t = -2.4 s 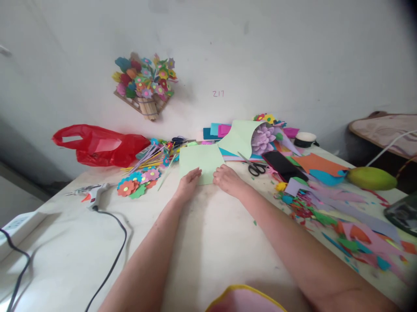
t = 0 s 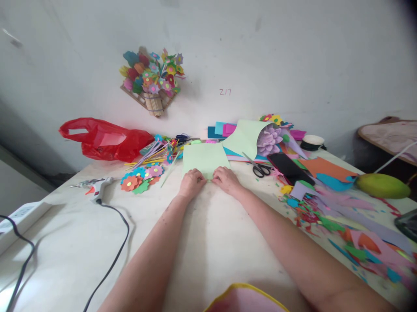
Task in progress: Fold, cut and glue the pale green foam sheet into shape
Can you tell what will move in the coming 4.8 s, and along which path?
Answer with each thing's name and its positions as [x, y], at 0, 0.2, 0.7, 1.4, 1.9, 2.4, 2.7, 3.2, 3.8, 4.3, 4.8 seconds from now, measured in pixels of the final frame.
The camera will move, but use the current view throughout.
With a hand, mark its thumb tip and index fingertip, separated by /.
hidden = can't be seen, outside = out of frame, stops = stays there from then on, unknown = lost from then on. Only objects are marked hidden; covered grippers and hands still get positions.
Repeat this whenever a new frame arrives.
left hand: [205, 180]/[204, 182] [204, 180]/[204, 182] [204, 180]/[203, 181] [206, 180]/[203, 181] [208, 178]/[205, 175] [207, 177]/[207, 170] [207, 177]/[206, 171] [210, 177]/[209, 168] [214, 177]/[212, 169] stops
right hand: [212, 180]/[215, 181] [212, 179]/[215, 181] [212, 180]/[215, 181] [212, 179]/[215, 181] [211, 178]/[215, 181] [217, 179]/[220, 181] [220, 179]/[224, 179] [222, 178]/[226, 180] [220, 181]/[224, 182] [227, 181]/[232, 181] [230, 180]/[235, 182]

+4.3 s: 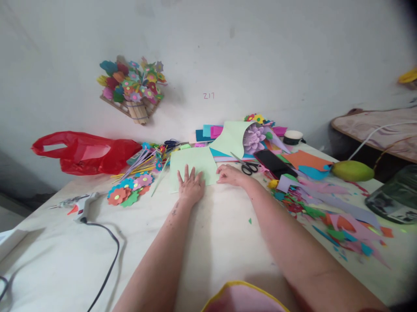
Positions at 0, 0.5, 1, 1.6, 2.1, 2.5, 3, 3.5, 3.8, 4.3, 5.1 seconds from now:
left hand: [204, 180]/[202, 173] [205, 181]/[202, 173] [205, 181]/[202, 173] [205, 181]/[200, 172] [181, 173]/[182, 176] [175, 182]/[174, 186] [183, 191]/[182, 186] [183, 193]/[184, 190] [183, 192]/[183, 191] [181, 189]/[181, 192] [180, 190]/[175, 192]
right hand: [218, 182]/[222, 182] [221, 182]/[226, 182] [222, 182]/[227, 178] [204, 175]/[204, 176] [199, 184]/[199, 183] [194, 188]/[193, 188] [200, 185]/[200, 187] [194, 188]/[194, 189] [194, 187]/[195, 188] [193, 186]/[197, 187] [192, 187]/[199, 186]

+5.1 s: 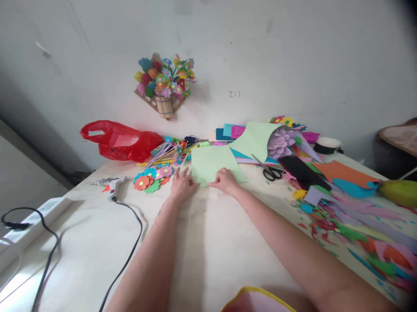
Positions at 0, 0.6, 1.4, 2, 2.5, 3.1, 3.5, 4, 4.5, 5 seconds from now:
left hand: [198, 185]/[192, 186] [207, 182]/[201, 168] [201, 182]/[197, 173] [187, 178]/[184, 166] [198, 177]/[192, 167] [206, 181]/[203, 172] stops
right hand: [209, 184]/[216, 184] [210, 183]/[216, 178] [210, 183]/[215, 179] [211, 184]/[216, 180] [211, 183]/[216, 180] [219, 180]/[220, 172] [229, 180]/[228, 171] [221, 179]/[223, 168] [221, 180]/[219, 171] [243, 179]/[239, 171]

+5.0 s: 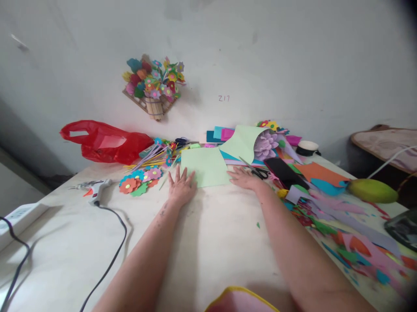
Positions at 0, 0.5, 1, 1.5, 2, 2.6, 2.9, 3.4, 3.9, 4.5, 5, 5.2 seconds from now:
left hand: [195, 183]/[195, 172] [203, 185]/[205, 186] [204, 186]/[205, 186] [204, 185]/[204, 186] [203, 185]/[203, 186] [201, 184]/[201, 186] [200, 184]/[200, 185] [199, 183]/[199, 184] [199, 183]/[197, 184] [199, 183]/[195, 185] stops
right hand: [231, 181]/[228, 172] [221, 181]/[218, 180] [217, 182]/[217, 186] [215, 182]/[216, 186] [215, 182]/[215, 185] [211, 182]/[211, 185] [210, 182]/[212, 184] [209, 181]/[212, 183] [206, 182]/[212, 184] [204, 183]/[211, 184] [210, 183]/[212, 182] [210, 183]/[211, 182]

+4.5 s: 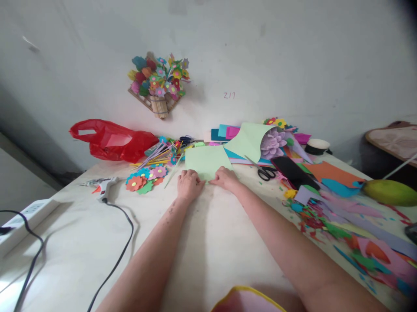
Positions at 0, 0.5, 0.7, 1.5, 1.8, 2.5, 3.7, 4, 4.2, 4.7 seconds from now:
left hand: [204, 182]/[199, 184] [204, 182]/[198, 183] [204, 182]/[198, 184] [190, 175]/[187, 181] [191, 185]/[188, 185] [190, 184]/[187, 185] [189, 184]/[186, 175] [188, 184]/[184, 170] [188, 184]/[186, 170] [188, 180]/[183, 169]
right hand: [209, 182]/[216, 183] [215, 182]/[217, 181] [215, 181]/[216, 180] [202, 182]/[201, 182] [201, 184]/[201, 185] [200, 183]/[203, 185] [199, 183]/[202, 183] [197, 183]/[202, 183] [195, 184]/[201, 183] [193, 184]/[200, 182]

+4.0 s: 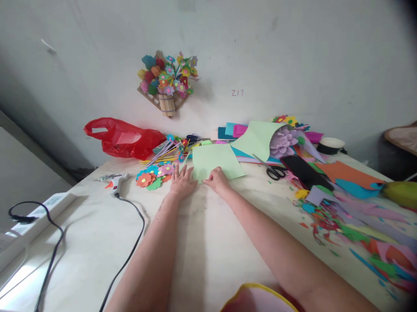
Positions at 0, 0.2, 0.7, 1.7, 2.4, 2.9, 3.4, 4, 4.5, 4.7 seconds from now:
left hand: [195, 181]/[192, 168] [196, 181]/[194, 167] [196, 177]/[190, 166] [206, 180]/[199, 169] [214, 182]/[215, 169] [223, 187]/[222, 177] stops
right hand: [204, 181]/[209, 181] [202, 181]/[208, 181] [200, 182]/[207, 180] [212, 179]/[209, 177] [216, 174]/[212, 172] [230, 169]/[228, 170] [231, 179]/[231, 180] [224, 180]/[225, 182] [228, 181]/[231, 182] [230, 181]/[233, 182]

